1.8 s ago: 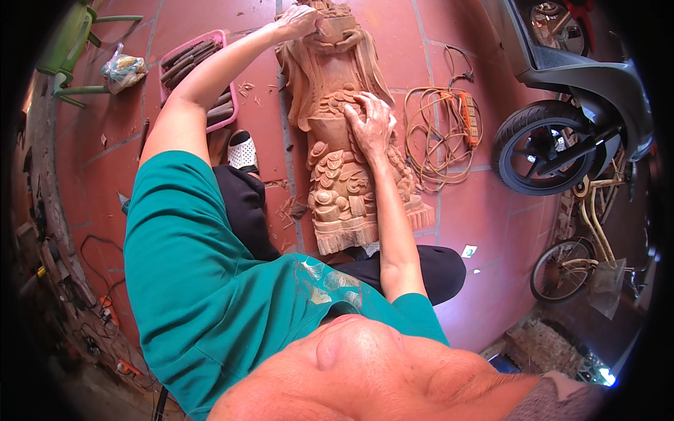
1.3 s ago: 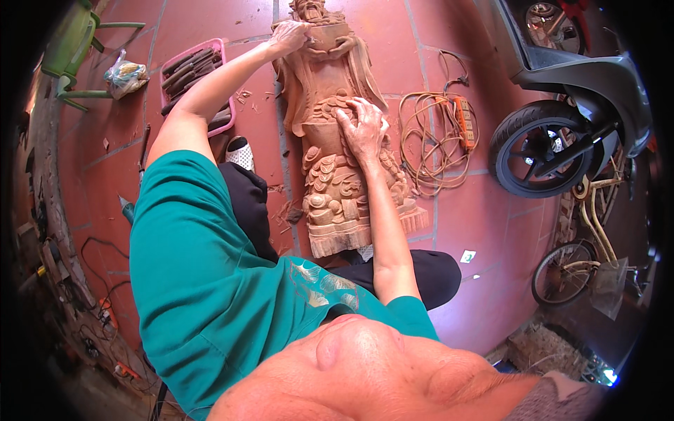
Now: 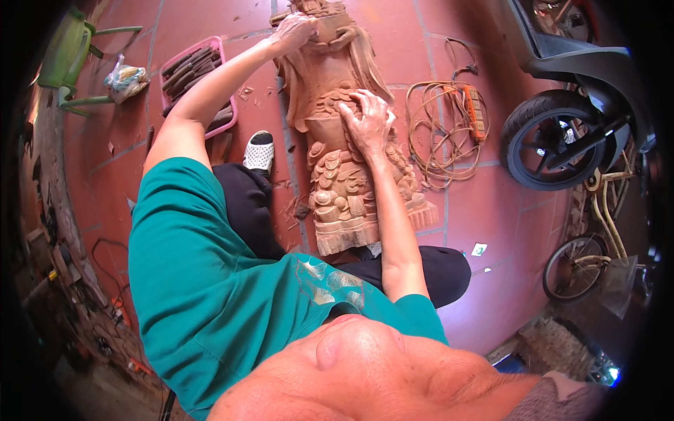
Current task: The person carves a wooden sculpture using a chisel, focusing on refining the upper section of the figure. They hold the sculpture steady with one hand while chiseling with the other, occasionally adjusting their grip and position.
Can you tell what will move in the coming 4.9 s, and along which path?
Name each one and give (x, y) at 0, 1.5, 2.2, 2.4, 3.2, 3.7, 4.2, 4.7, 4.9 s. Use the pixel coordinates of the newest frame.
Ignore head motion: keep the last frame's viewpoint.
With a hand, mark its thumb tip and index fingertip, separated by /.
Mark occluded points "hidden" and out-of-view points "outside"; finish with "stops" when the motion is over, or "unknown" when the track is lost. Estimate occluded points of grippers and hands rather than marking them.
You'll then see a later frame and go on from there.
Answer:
small folded piece of sandpaper: (315, 31) (339, 75) (322, 41) (318, 40) (326, 40) (310, 40) stops
left hand: (312, 30)/(312, 26) (335, 79)/(339, 75) (309, 57)/(296, 36) stops
right hand: (339, 108)/(353, 96) (337, 75)/(334, 75) (327, 41)/(329, 36) (318, 38)/(320, 36) (328, 40)/(328, 37) (306, 39)/(313, 36) (314, 27)/(324, 28) (307, 31)/(315, 31) (307, 28)/(319, 30)

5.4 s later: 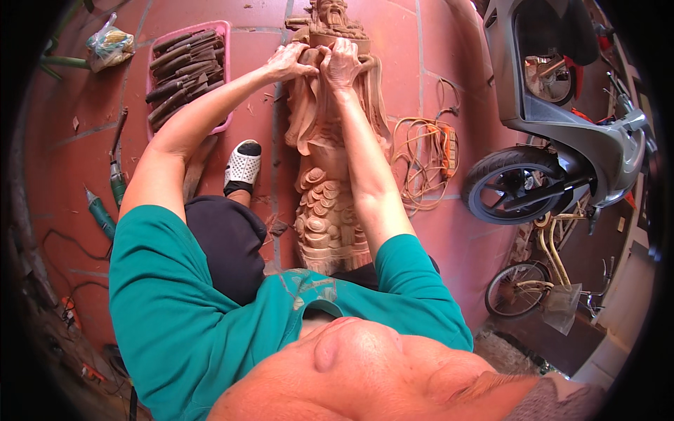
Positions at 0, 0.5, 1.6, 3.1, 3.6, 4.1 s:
small folded piece of sandpaper: (323, 52) (340, 52) (325, 53) (326, 47) (331, 55) (319, 61)
left hand: (316, 74)/(306, 44) (318, 74)/(308, 45) (316, 73)/(306, 44) (286, 68)/(289, 49) (310, 62)/(311, 45) (309, 63)/(309, 46)
right hand: (323, 45)/(334, 47) (339, 49)/(343, 53) (326, 49)/(334, 51) (324, 43)/(333, 45) (334, 56)/(337, 53) (318, 66)/(321, 63)

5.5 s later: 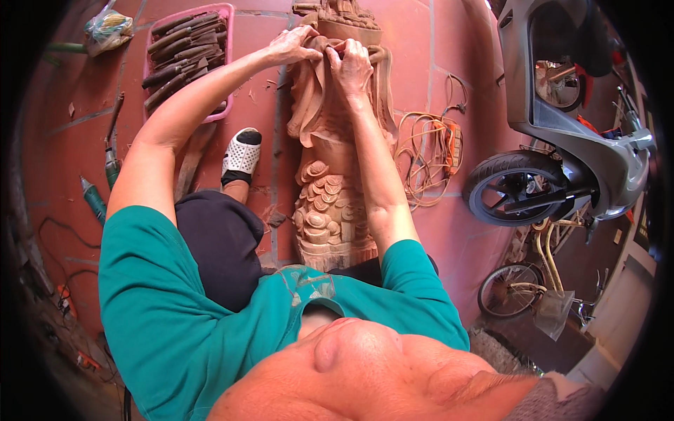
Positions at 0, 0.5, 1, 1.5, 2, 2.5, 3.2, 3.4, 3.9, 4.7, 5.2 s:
small folded piece of sandpaper: (332, 47) (348, 59) (335, 50) (352, 61) (346, 58) (338, 47) (358, 57) (335, 42) (331, 50) (323, 57) (323, 56)
right hand: (329, 49)/(338, 50) (353, 61)/(362, 62) (334, 51)/(343, 51) (353, 59)/(357, 59) (350, 56)/(357, 57) (338, 47)/(346, 48) (363, 48)/(364, 49) (337, 43)/(342, 40) (329, 53)/(335, 52) (321, 62)/(325, 56) (323, 71)/(325, 57)

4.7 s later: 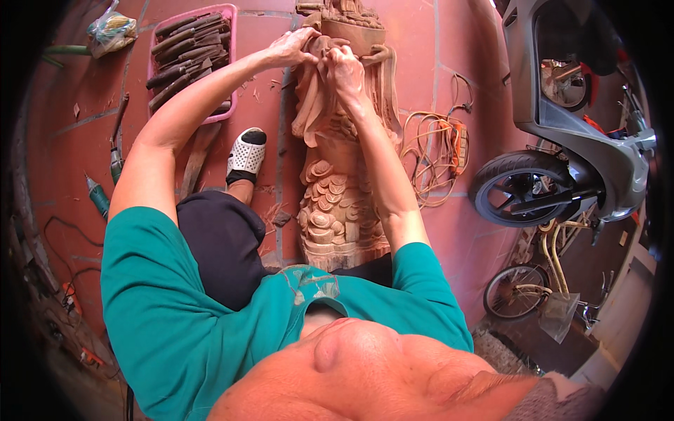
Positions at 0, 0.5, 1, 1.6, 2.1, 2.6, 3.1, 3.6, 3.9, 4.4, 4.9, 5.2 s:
small folded piece of sandpaper: (325, 54) (325, 53) (326, 38) (323, 45) (322, 51) (322, 53) (324, 55) (318, 31) (323, 44) (323, 48) (323, 40) (325, 60)
right hand: (324, 58)/(328, 53) (326, 68)/(327, 54) (323, 51)/(324, 38) (324, 58)/(324, 46) (324, 59)/(324, 48) (320, 61)/(324, 50) (322, 60)/(324, 51) (318, 39)/(321, 33) (321, 50)/(324, 44) (323, 53)/(324, 45) (323, 47)/(324, 41) (327, 65)/(326, 59)

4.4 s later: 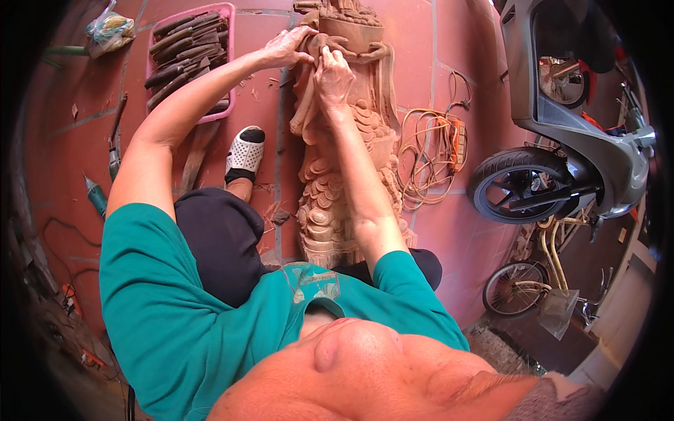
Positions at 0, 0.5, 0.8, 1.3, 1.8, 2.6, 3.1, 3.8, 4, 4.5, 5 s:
right hand: (322, 55)/(323, 46) (322, 49)/(323, 42) (326, 66)/(325, 60) (320, 45)/(322, 39) (324, 60)/(324, 56) (320, 56)/(317, 46) (325, 51)/(318, 39) (319, 49)/(323, 39) (320, 59)/(322, 49) (317, 46)/(323, 37) (321, 55)/(325, 45)

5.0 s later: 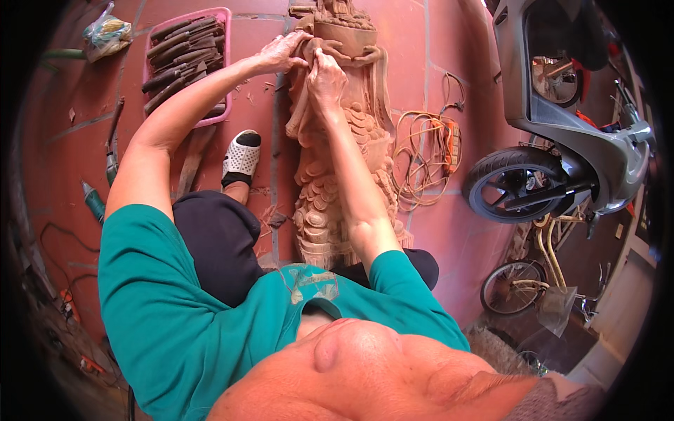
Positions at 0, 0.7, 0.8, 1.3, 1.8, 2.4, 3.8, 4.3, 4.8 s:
small folded piece of sandpaper: (316, 51) (321, 83) (328, 84) (319, 42) (329, 44) (343, 51) (333, 50) (332, 46) (329, 45)
left hand: (303, 63)/(311, 36) (318, 74)/(316, 75) (324, 76)/(322, 76) (316, 46)/(316, 42) (324, 47)/(322, 42) (341, 50)/(337, 44) (333, 49)/(331, 43) (330, 46)/(327, 43) (327, 45)/(323, 41)
right hand: (313, 58)/(317, 49) (311, 89)/(324, 71) (313, 92)/(332, 75) (367, 106)/(373, 103) stops

